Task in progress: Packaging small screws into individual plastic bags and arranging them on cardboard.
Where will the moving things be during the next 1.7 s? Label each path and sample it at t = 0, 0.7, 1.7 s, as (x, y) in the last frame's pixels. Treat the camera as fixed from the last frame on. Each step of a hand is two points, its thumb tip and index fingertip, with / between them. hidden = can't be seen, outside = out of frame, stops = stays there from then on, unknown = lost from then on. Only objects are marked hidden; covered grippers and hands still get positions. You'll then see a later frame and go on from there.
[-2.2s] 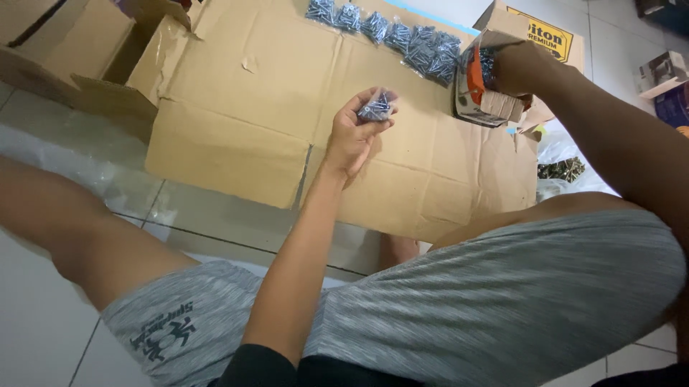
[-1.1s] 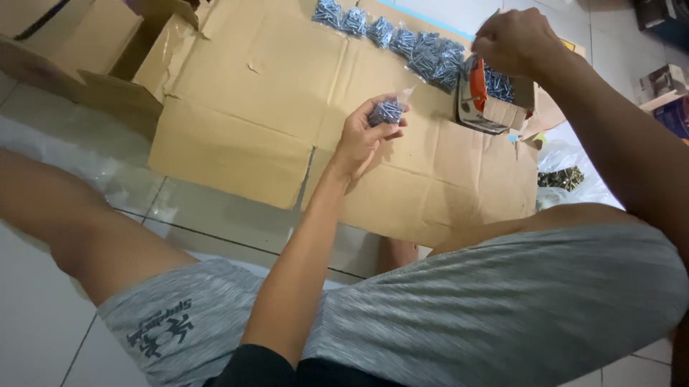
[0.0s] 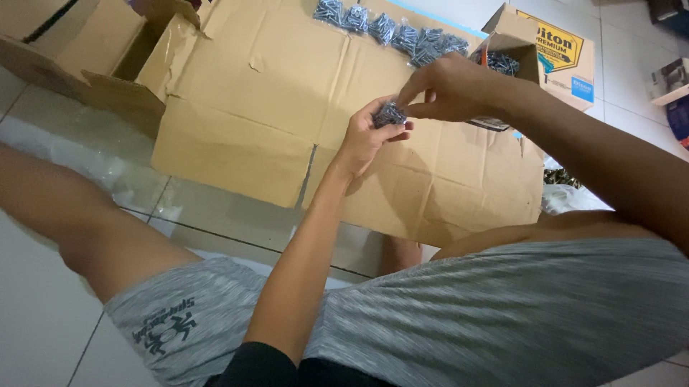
small clear plastic bag of screws: (389, 114) (389, 115) (377, 102)
left hand: (404, 125)/(404, 98) (402, 126)/(406, 102) (388, 114)/(385, 89)
right hand: (407, 111)/(399, 109) (397, 101)/(401, 105) (488, 87)/(487, 77)

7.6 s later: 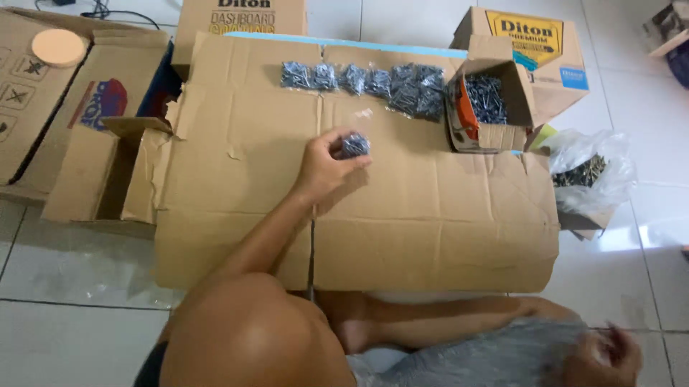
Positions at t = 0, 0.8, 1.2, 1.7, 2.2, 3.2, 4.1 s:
small clear plastic bag of screws: (354, 144) (350, 155) (343, 137) (349, 147) (350, 156) (352, 163) (347, 163)
left hand: (372, 162)/(358, 134) (371, 175)/(364, 140) (356, 150)/(345, 125) (361, 160)/(352, 126) (362, 171)/(357, 135) (367, 178)/(361, 137) (367, 182)/(366, 140)
right hand: (556, 373)/(557, 364) (363, 139)/(371, 141) (481, 105)/(481, 91) (483, 102)/(489, 98) (490, 88)/(490, 81) (369, 147)/(355, 146) (357, 154)/(352, 154)

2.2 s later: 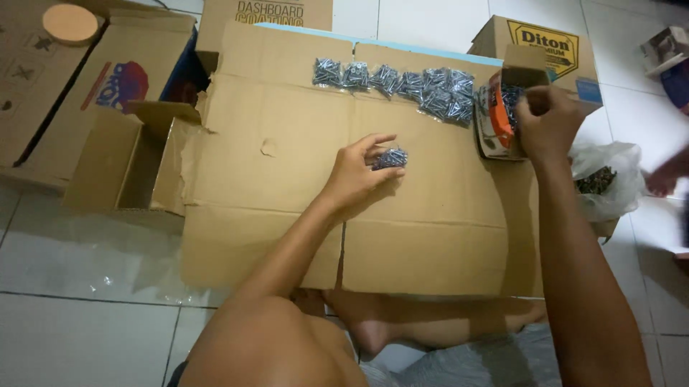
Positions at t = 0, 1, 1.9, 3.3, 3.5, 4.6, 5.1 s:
small clear plastic bag of screws: (391, 159) (391, 166) (389, 165) (369, 132) (369, 132) (377, 141) (380, 143)
left hand: (404, 175)/(397, 138) (403, 182)/(398, 140) (407, 186)/(406, 143) (381, 142)/(358, 111) (381, 143)/(359, 111) (392, 156)/(375, 117) (395, 159)/(378, 119)
right hand: (523, 98)/(525, 91) (414, 151)/(398, 149) (403, 158)/(398, 158) (513, 121)/(498, 109) (512, 117)/(501, 114) (516, 107)/(511, 103) (528, 100)/(521, 97)

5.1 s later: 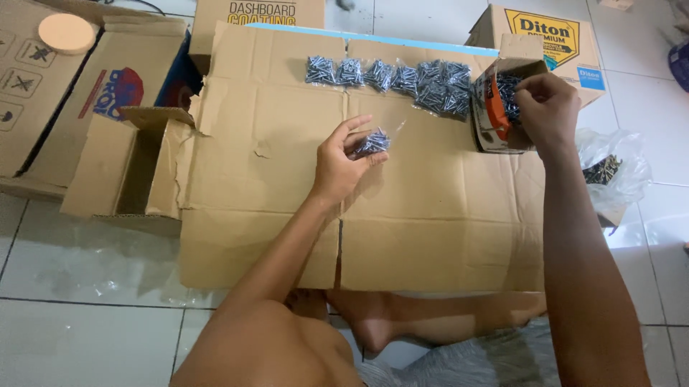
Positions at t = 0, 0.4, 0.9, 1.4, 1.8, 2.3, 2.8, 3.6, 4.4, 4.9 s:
small clear plastic bag of screws: (374, 142) (376, 146) (378, 150) (379, 158) stops
left hand: (389, 157)/(371, 117) (391, 162)/(375, 122) (395, 169)/(380, 122) (396, 176)/(386, 127) (395, 177)/(387, 130) (397, 178)/(389, 130) (396, 178)/(392, 137) (395, 178)/(393, 145) stops
right hand: (525, 92)/(517, 90) (447, 105)/(438, 105) (408, 131)/(399, 132) (403, 158)/(392, 155) (405, 154)/(398, 150) (393, 155)/(393, 158) (393, 153)/(393, 158) (393, 151)/(399, 168) stops

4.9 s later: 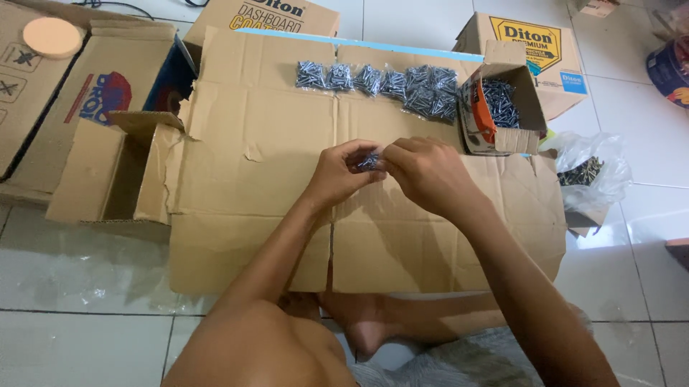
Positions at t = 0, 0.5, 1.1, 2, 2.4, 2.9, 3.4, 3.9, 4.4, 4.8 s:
left hand: (385, 178)/(381, 148) (384, 177)/(381, 148) (388, 177)/(381, 143) (379, 161)/(374, 138) (383, 160)/(375, 139) (387, 168)/(380, 144) (390, 180)/(385, 153) (386, 181)/(387, 152) stops
right hand: (385, 160)/(390, 168) (381, 168)/(385, 167) (390, 140)/(400, 148) (522, 97)/(498, 91) (498, 112)/(498, 109) (506, 96)/(510, 103) (394, 160)/(404, 150) (409, 150)/(406, 147) (398, 156)/(391, 159) (384, 163)/(378, 157)

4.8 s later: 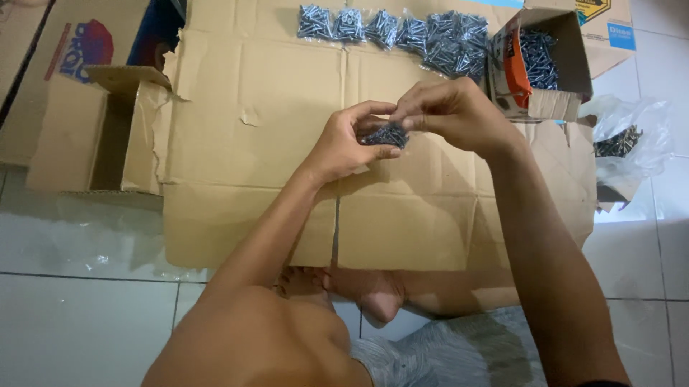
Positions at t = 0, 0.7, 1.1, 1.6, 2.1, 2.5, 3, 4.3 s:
small clear plastic bag of screws: (386, 134) (385, 129) (381, 127) (381, 126) (383, 130) (377, 126) (385, 111) (435, 58)
left hand: (400, 154)/(397, 104) (399, 149)/(398, 106) (400, 148)/(397, 104) (405, 144)/(402, 106) (384, 108)/(389, 117) (372, 101)/(379, 99) (389, 118)/(378, 102) (314, 253)/(324, 233)
right hand: (397, 128)/(391, 121) (400, 108)/(397, 107) (390, 124)/(392, 109) (396, 110)/(398, 118) (388, 94)/(400, 75) (368, 139)/(377, 110) (392, 119)/(404, 85) (386, 130)/(393, 108)

